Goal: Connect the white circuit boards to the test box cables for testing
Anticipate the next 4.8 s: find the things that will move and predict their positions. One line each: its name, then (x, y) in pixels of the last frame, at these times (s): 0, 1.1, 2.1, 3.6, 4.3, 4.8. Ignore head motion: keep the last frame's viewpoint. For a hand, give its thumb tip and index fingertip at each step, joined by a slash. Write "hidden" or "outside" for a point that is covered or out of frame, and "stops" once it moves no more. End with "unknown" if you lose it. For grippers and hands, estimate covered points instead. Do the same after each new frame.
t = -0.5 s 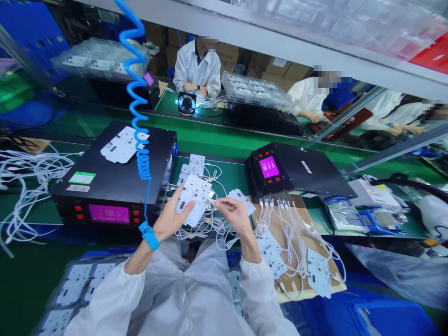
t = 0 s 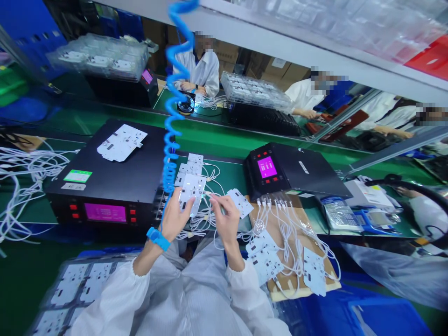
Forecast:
white circuit board: (192, 193) (203, 192) (201, 187) stops
white circuit board: hidden hidden (179, 190) (184, 202) (183, 205) (183, 194)
white test cable: (211, 198) (209, 208) (206, 218) hidden hidden hidden
white test cable: hidden hidden (205, 180) (209, 215) (206, 218) (212, 207)
left hand: (194, 197)/(189, 190) (201, 202)/(202, 199) (184, 197)/(174, 188) (187, 206)/(175, 181) (184, 210)/(180, 183) (189, 198)/(180, 184)
right hand: (214, 199)/(211, 195) (202, 202)/(198, 199) (203, 180)/(201, 180) (209, 214)/(208, 213) (205, 217)/(204, 217) (213, 210)/(212, 206)

